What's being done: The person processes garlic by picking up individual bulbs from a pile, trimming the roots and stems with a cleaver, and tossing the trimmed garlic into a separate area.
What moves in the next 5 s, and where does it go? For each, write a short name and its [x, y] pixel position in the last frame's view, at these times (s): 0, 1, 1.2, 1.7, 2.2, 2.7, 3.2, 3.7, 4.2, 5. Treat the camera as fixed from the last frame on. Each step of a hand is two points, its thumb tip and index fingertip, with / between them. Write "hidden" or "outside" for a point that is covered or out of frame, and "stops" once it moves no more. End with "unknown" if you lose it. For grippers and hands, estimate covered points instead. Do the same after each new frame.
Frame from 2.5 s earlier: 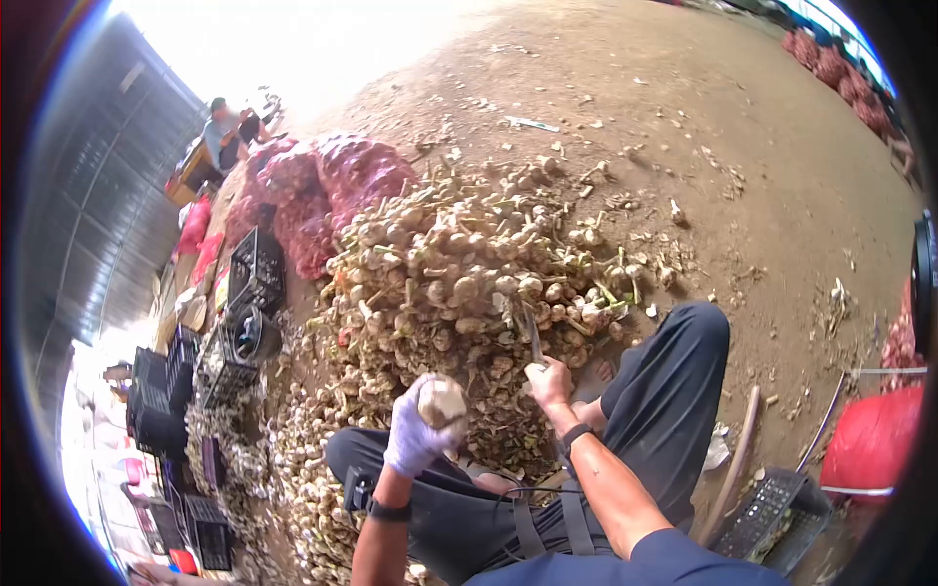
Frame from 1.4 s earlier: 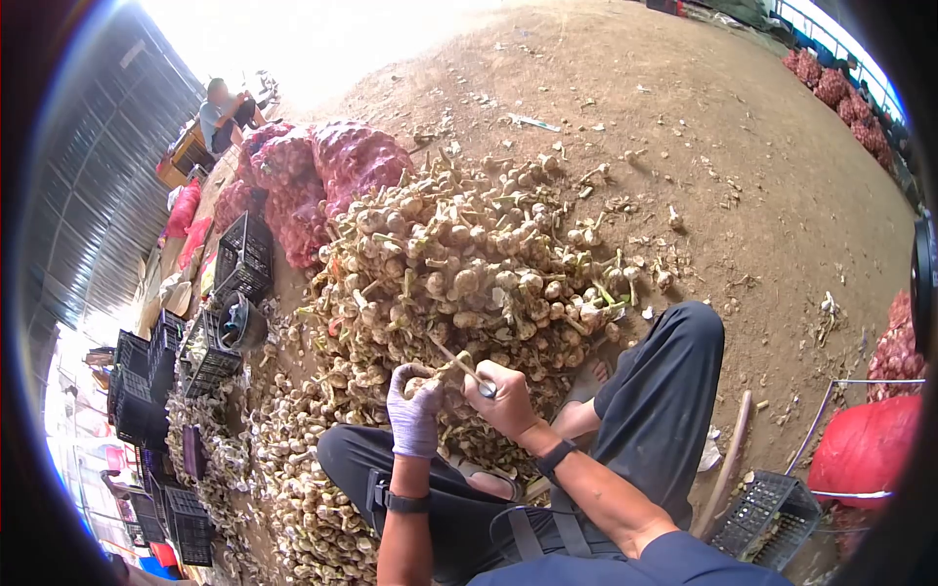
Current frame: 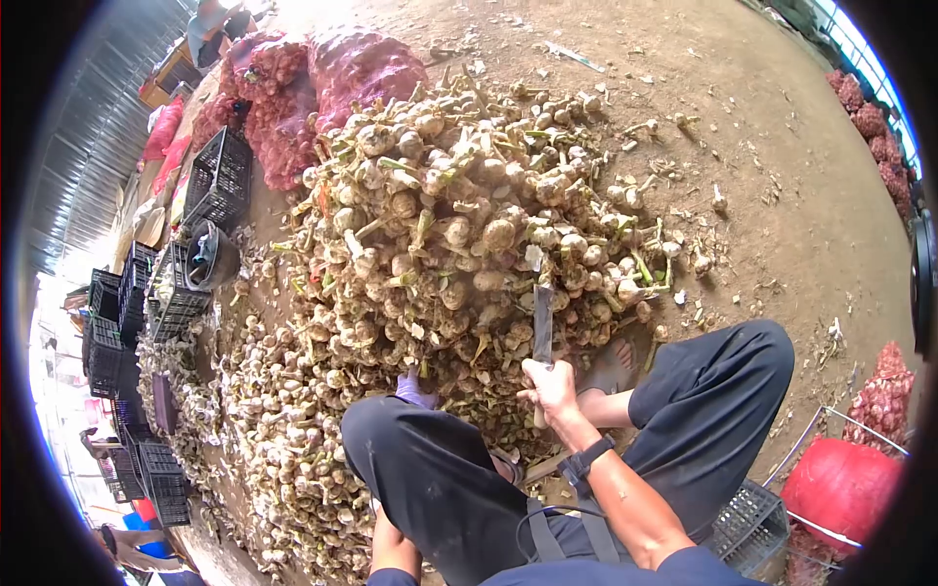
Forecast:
steel cleaver: [542, 330] [484, 426] [475, 449] [474, 445] [571, 319] [558, 352] [524, 371] [513, 351] [519, 335] [522, 338]
garlic bulb: hidden [427, 409] [460, 408] [458, 410] [479, 428] [505, 462] [452, 421] [306, 442] hidden hidden
left hand: [436, 394]/[414, 366] [471, 443]/[431, 383] [487, 433]/[465, 384] [482, 429]/[466, 394] [521, 448]/[486, 402] [549, 492]/[514, 403] [480, 412]/[468, 398] [309, 432]/[306, 417] [334, 474]/[336, 466] [402, 428]/[397, 426]
right hand: [526, 361]/[526, 375] [517, 432]/[532, 415] [516, 441]/[523, 427] [504, 433]/[512, 420] [559, 355]/[560, 363] [523, 403]/[518, 414] [519, 408]/[527, 410] [512, 390]/[515, 395] [506, 369]/[507, 383] [510, 370]/[514, 386]

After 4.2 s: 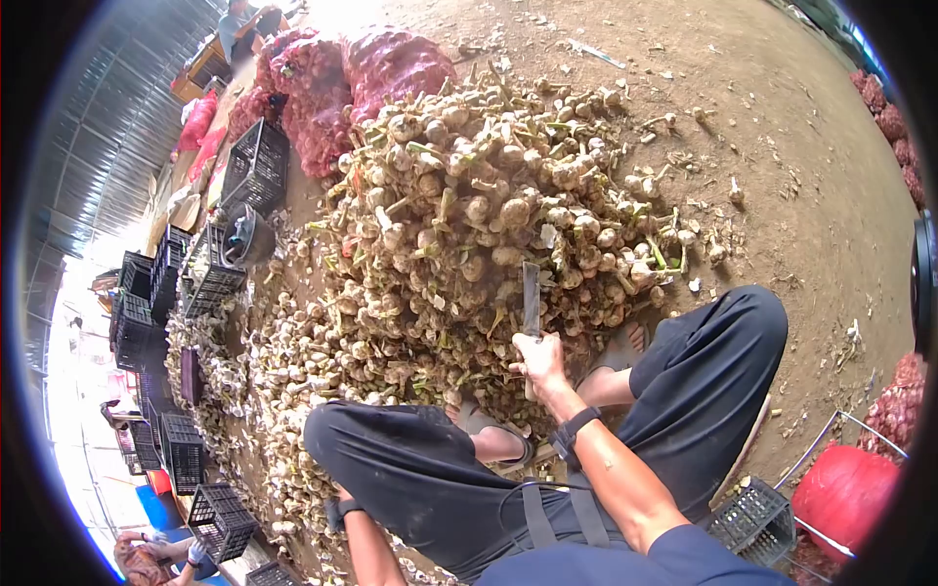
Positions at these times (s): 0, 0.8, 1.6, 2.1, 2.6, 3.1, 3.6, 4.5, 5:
steel cleaver: [531, 305] [533, 307] [572, 285] [560, 281] [491, 358] [495, 373] [576, 281] [702, 276] hidden
garlic bulb: hidden hidden [521, 348] [524, 331] [479, 321] [493, 337] [508, 350] [661, 333] [848, 491]
left hand: [349, 433]/[352, 427] [420, 398]/[415, 396] [505, 361]/[487, 317] [536, 359]/[510, 312] [509, 358]/[491, 314] [515, 363]/[497, 330] [543, 370]/[511, 327] [538, 348]/[536, 282] [508, 289]/[503, 249]
right hand: [517, 336]/[518, 349] [521, 338]/[523, 352] [553, 336]/[513, 347] [544, 333]/[530, 329] [520, 364]/[539, 346] [529, 359]/[542, 349] [561, 312]/[568, 325] [677, 360]/[651, 320] [848, 496]/[846, 489]

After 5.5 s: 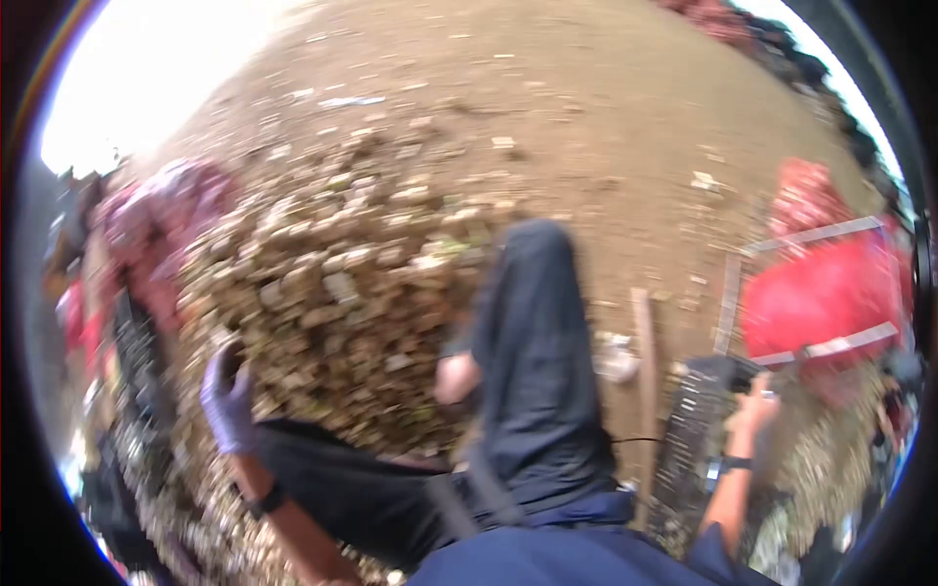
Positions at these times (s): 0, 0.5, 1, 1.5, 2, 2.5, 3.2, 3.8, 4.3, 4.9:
steel cleaver: [774, 378] [297, 183] [321, 319] [318, 321] [277, 330] [282, 399] [316, 381] [322, 313] [309, 320] [359, 358]
garlic bulb: hidden hidden hidden [214, 373] [271, 389] [266, 379] [282, 396] [274, 372] [284, 374] [211, 418]
left hand: [245, 365]/[234, 344] [221, 413]/[214, 404] [240, 374]/[225, 361] [215, 372]/[219, 370] [285, 410]/[272, 376] [294, 402]/[266, 369] [309, 404]/[287, 383] [280, 368]/[271, 344] [301, 371]/[295, 362] [211, 412]/[214, 409]
right hand: [765, 372]/[757, 382] [306, 250]/[311, 271] [319, 351]/[329, 365] [315, 357]/[328, 369] [274, 386]/[279, 386] [312, 400]/[312, 378] [334, 366]/[339, 362] [317, 361]/[314, 368] [316, 354]/[322, 351] [365, 376]/[375, 380]

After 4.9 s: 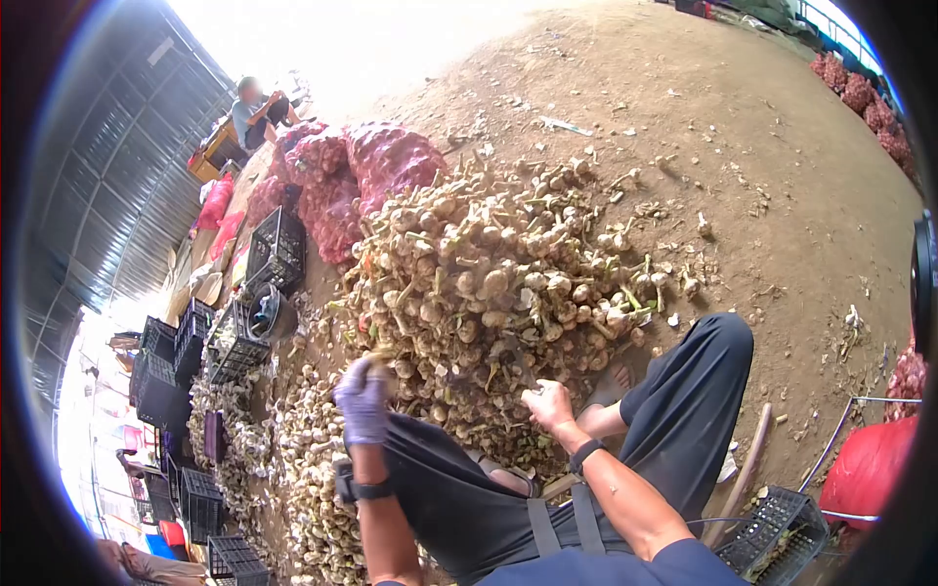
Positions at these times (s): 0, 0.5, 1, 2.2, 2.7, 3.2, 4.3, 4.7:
steel cleaver: [528, 375] [518, 364] [520, 368] [538, 310] [482, 388] [505, 387] [526, 345] [562, 316]
left hand: [376, 367]/[378, 366] [364, 431]/[356, 419] [452, 399]/[445, 398] [509, 380]/[494, 345] [502, 393]/[481, 353] [515, 401]/[501, 370] [506, 384]/[505, 354] [498, 374]/[476, 339]
right hand: [526, 393]/[532, 399] [512, 393]/[515, 398] [513, 393]/[516, 403] [523, 351]/[521, 358] [502, 390]/[515, 382] [521, 380]/[532, 379] [509, 376]/[501, 383] [534, 358]/[528, 353]

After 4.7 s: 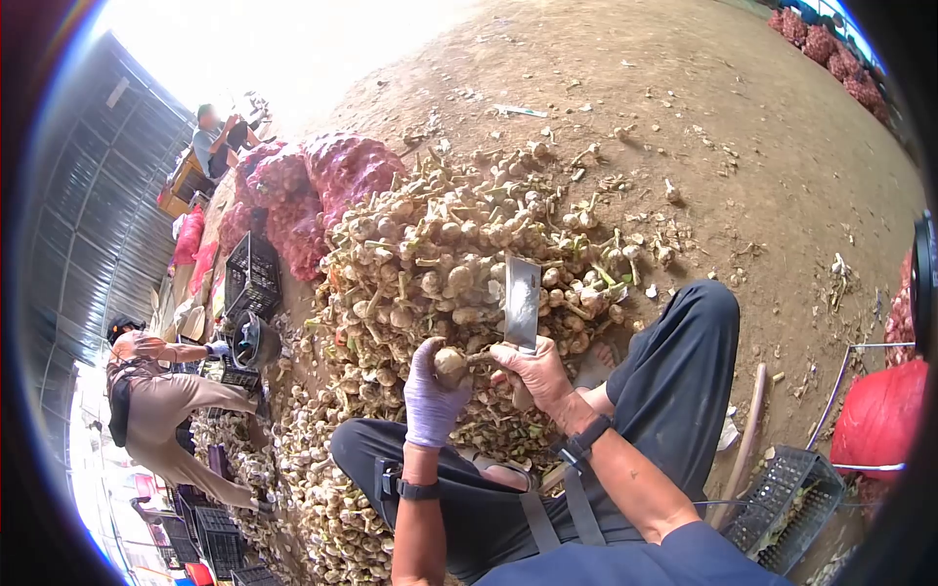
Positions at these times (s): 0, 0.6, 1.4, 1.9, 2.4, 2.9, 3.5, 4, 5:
steel cleaver: [522, 306] [473, 372] [519, 330] [510, 344] [498, 352] [457, 342] [434, 414] [461, 370] [479, 339]
garlic bulb: [450, 365] [464, 389] [263, 474] hidden hidden hidden hidden hidden hidden
garlic bulb: hidden hidden hidden hidden hidden [332, 356] [434, 385] [430, 403] [418, 396]
left hand: [465, 373]/[437, 341] [472, 376]/[471, 386] [246, 470]/[258, 458] [365, 409]/[357, 402] [398, 381]/[377, 370] [348, 363]/[338, 348] [455, 407]/[433, 369] [461, 418]/[444, 390] [438, 387]/[431, 376]
right hand: [498, 352]/[493, 348] [494, 383]/[503, 367] [510, 360]/[511, 369] [498, 373]/[501, 384] [489, 377]/[492, 390] [465, 372]/[475, 379] [464, 404]/[470, 394] [490, 374]/[497, 373] [470, 373]/[473, 377]

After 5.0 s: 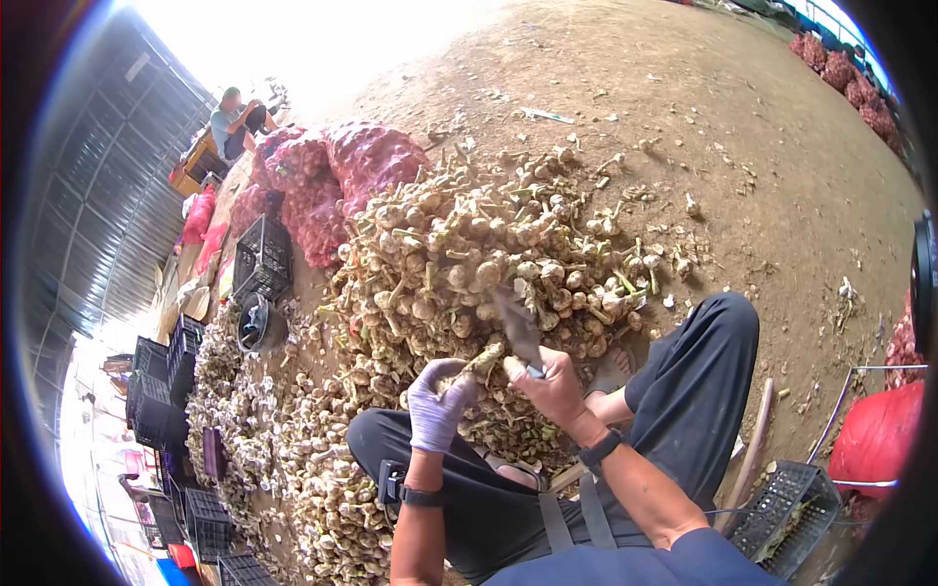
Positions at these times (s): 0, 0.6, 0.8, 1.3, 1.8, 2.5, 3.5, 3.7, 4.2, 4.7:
steel cleaver: [520, 331] [512, 379] [504, 360] [499, 365] [504, 368] [456, 346] [475, 362] [523, 323] [530, 316] [498, 348]
garlic bulb: [451, 387] [375, 392] [276, 462] hidden hidden hidden hidden hidden hidden hidden
garlic bulb: hidden hidden hidden hidden hidden [364, 347] [452, 394] [452, 386] [451, 370] [447, 371]
left hand: [473, 378]/[466, 367] [378, 388]/[374, 376] [272, 454]/[262, 446] [382, 432]/[362, 416] [420, 415]/[402, 396] [382, 361]/[372, 337] [486, 406]/[465, 384] [485, 400]/[458, 367] [471, 378]/[450, 336] [463, 367]/[454, 353]
right hand: [509, 365]/[511, 369] [508, 403]/[516, 406] [508, 391]/[514, 400] [498, 395]/[504, 405] [501, 394]/[507, 406] [473, 377]/[485, 378] [508, 378]/[517, 380] [527, 355]/[531, 364] [507, 358]/[498, 358] [501, 366]/[509, 370]

